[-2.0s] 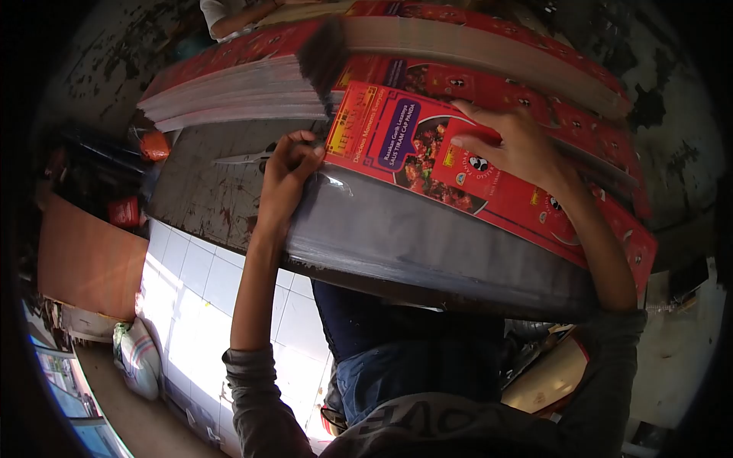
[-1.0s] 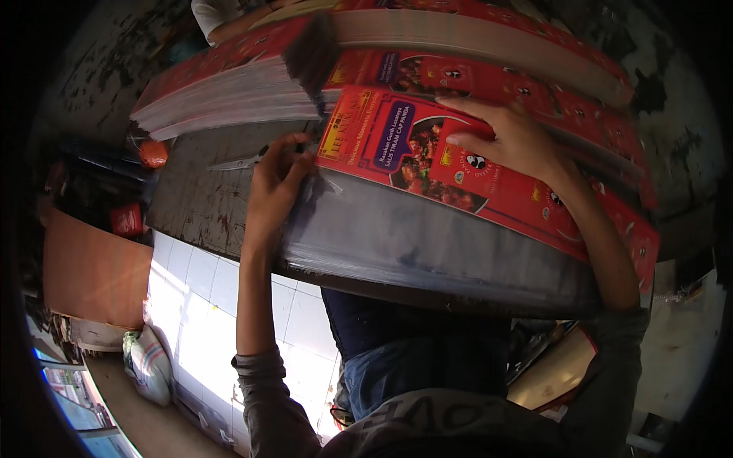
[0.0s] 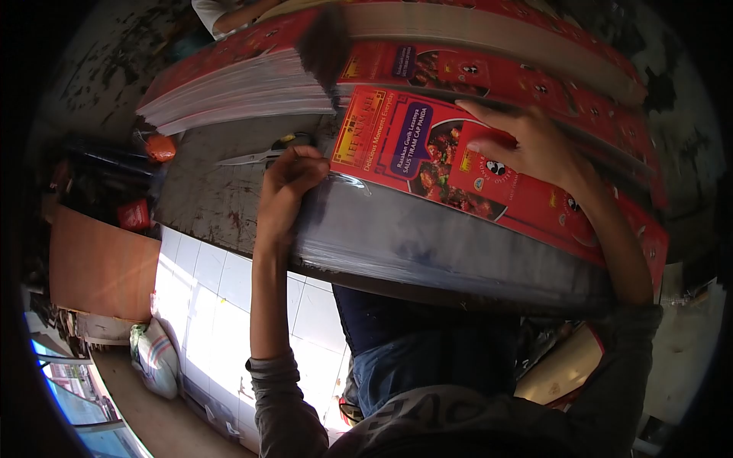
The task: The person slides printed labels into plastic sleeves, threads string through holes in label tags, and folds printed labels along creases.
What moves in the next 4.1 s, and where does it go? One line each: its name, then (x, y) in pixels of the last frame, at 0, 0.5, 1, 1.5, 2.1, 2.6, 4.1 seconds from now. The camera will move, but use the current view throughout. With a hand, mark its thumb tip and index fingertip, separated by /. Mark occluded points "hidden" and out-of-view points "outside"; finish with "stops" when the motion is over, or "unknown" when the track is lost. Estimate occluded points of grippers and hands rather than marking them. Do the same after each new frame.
red printed label: (515, 185) (508, 202) (517, 206) (527, 211) (521, 207) (516, 205) (518, 230)
clear plastic sleeve: (444, 237) (445, 246) (467, 248) (517, 252) (514, 239) stops
left hand: (323, 169)/(318, 158) (323, 163)/(315, 153) (327, 168)/(322, 153) (372, 150)/(362, 122) (376, 157)/(376, 128) (366, 153)/(368, 134) (356, 155)/(359, 148)
right hand: (474, 152)/(465, 112) (474, 158)/(455, 113) (519, 171)/(502, 137) (630, 247)/(639, 205) (628, 246)/(643, 215) (629, 244)/(645, 212) (626, 244)/(648, 236)

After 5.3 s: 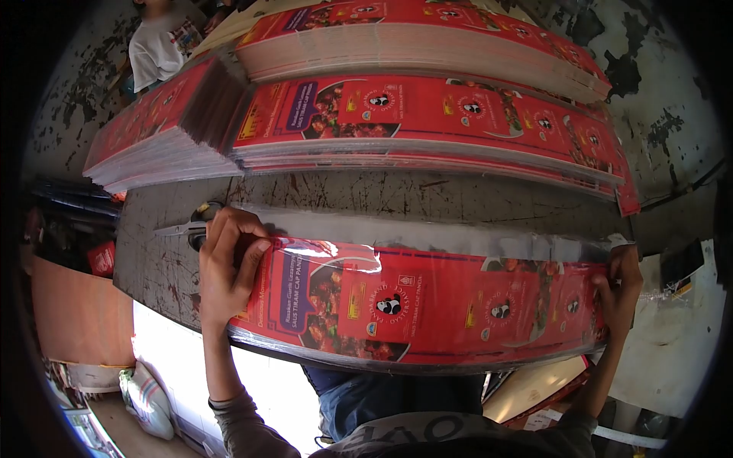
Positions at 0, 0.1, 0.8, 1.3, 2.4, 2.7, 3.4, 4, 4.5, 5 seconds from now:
red printed label: (433, 307) (433, 309) (435, 312) (436, 310) (440, 316) (439, 325) (437, 314) (452, 324) (533, 81) (451, 108)
clear plastic sleeve: (429, 309) (429, 311) (433, 314) (432, 312) (437, 319) (439, 325) (437, 314) (452, 324) (533, 81) (451, 108)
left hand: (264, 242)/(258, 236) (262, 241)/(257, 238) (266, 243)/(258, 234) (264, 244)/(255, 239) (242, 243)/(230, 235) (226, 265)/(214, 257) (220, 340)/(233, 271) (180, 301)/(218, 270) (174, 84)/(206, 87) (331, 172)/(326, 111)
right hand: (589, 275)/(615, 272) (589, 276)/(615, 273) (588, 274)/(615, 274) (594, 278)/(618, 273) (629, 283)/(644, 275) (638, 290)/(653, 288) (628, 277)/(643, 255) (680, 310)/(691, 277) (701, 158)/(696, 137) (618, 139)/(609, 140)

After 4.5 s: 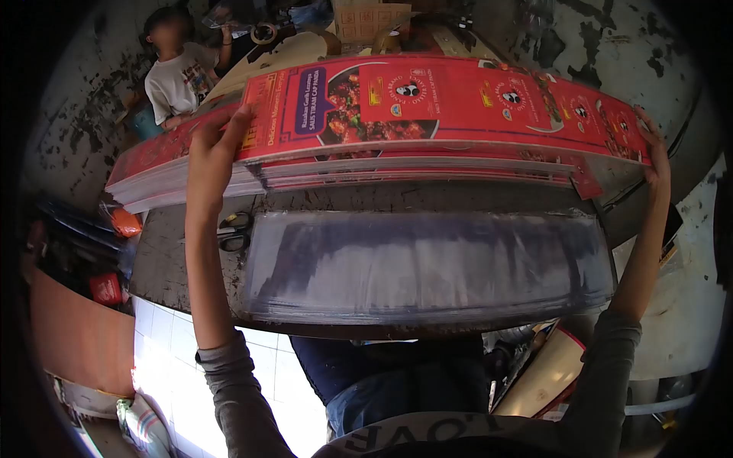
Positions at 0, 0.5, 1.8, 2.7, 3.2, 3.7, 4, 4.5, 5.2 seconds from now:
red printed label: (458, 101) (418, 134) (396, 135) (396, 135) hidden hidden hidden hidden hidden
clear plastic sleeve: (458, 101) (418, 134) (396, 135) (396, 135) hidden hidden hidden hidden hidden
red printed label: (387, 65) (387, 65) (392, 67) (427, 73) (456, 98) (454, 107) (456, 116) (455, 131) (452, 133)
left hand: (244, 108)/(255, 116) (336, 183)/(332, 140) (331, 165)/(336, 150) (277, 136)/(281, 117) (288, 158)/(316, 114) (276, 153)/(308, 112) (275, 153)/(304, 121) (282, 140)/(302, 125) (281, 130)/(303, 129)
right hand: (640, 121)/(634, 107) (561, 134)/(557, 138) (455, 86)/(454, 66) (516, 96)/(483, 70) (543, 133)/(519, 113) (533, 135)/(516, 121) (530, 139)/(514, 126) (519, 147)/(500, 137) (519, 144)/(497, 132)

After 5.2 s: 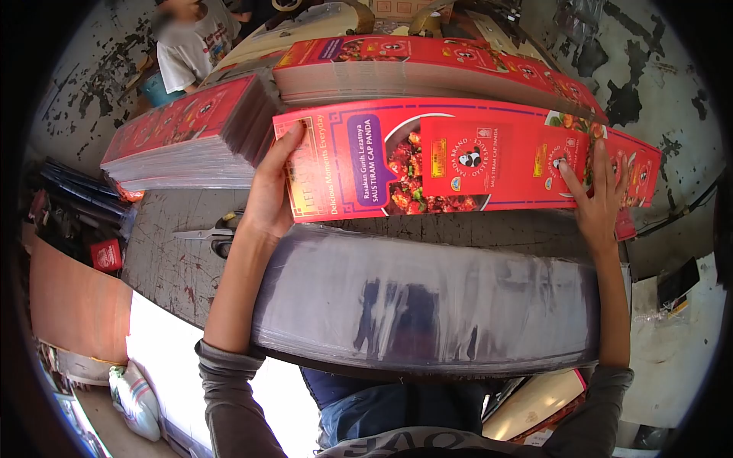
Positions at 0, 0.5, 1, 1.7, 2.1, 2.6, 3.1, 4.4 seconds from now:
red printed label: (513, 158) (513, 158) (512, 182) (509, 185) (499, 185) (501, 184) (504, 185) (421, 191)
left hand: (293, 125)/(322, 123) (291, 125)/(321, 122) (288, 122)/(336, 94) (283, 123)/(334, 96) (274, 116)/(344, 101) (242, 118)/(338, 97) (302, 118)/(349, 111) (222, 122)/(249, 111)
right hand: (577, 179)/(558, 162) (576, 180)/(558, 162) (542, 228)/(548, 172) (537, 238)/(543, 176) (538, 231)/(549, 184) (541, 229)/(544, 187) (538, 230)/(543, 184) (646, 171)/(605, 174)

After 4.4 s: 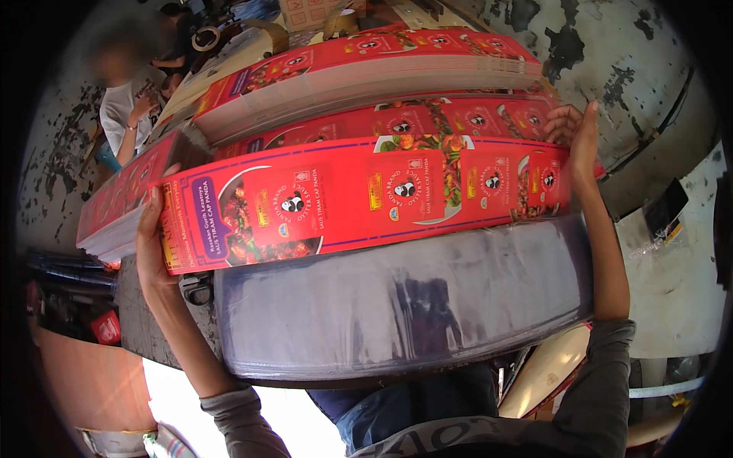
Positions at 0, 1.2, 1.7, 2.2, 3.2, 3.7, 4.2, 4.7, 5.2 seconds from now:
red printed label: (353, 195) (352, 194) (361, 190) (385, 185) (382, 191) (392, 191) (392, 188) (406, 193) (347, 179)
sleeved red label with string loop: (558, 103) (558, 103) (565, 121) (565, 113) (561, 109) (563, 113) (556, 77) (575, 38) (473, 169)
left hand: (154, 186)/(177, 168) (148, 187)/(176, 168) (149, 187)/(177, 166) (177, 175)/(212, 156) (142, 185)/(198, 156) (185, 183)/(202, 160) (185, 179)/(208, 157) (194, 178)/(232, 159) (187, 175)/(237, 159)
right hand: (595, 103)/(551, 119) (575, 99)/(548, 120) (580, 132)/(590, 130) (571, 144)/(585, 131) (572, 149)/(579, 134) (576, 139)/(591, 128) (610, 127)/(623, 131) (642, 122)/(635, 132) (585, 126)/(594, 139)

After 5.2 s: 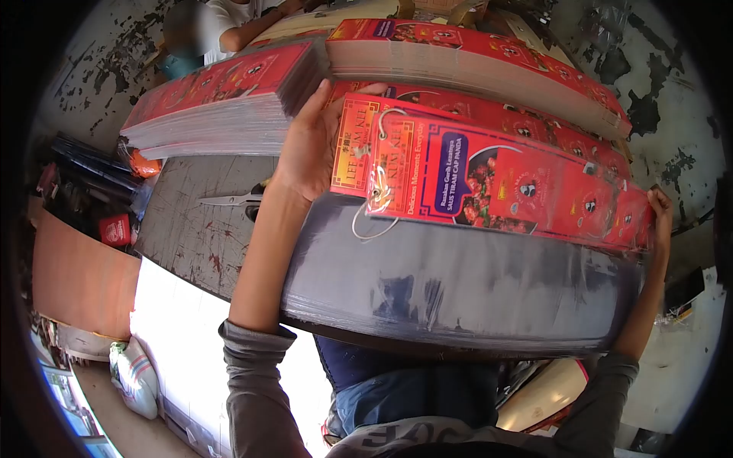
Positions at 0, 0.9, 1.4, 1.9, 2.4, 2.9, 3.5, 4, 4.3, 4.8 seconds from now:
right hand: (649, 192)/(652, 205) (640, 191)/(646, 204) (637, 190)/(644, 204) (637, 189)/(645, 204) (638, 192)/(643, 206) (639, 192)/(642, 207) (637, 195)/(641, 207) (635, 202)/(639, 205) (635, 207)/(640, 206) (634, 208)/(639, 207)

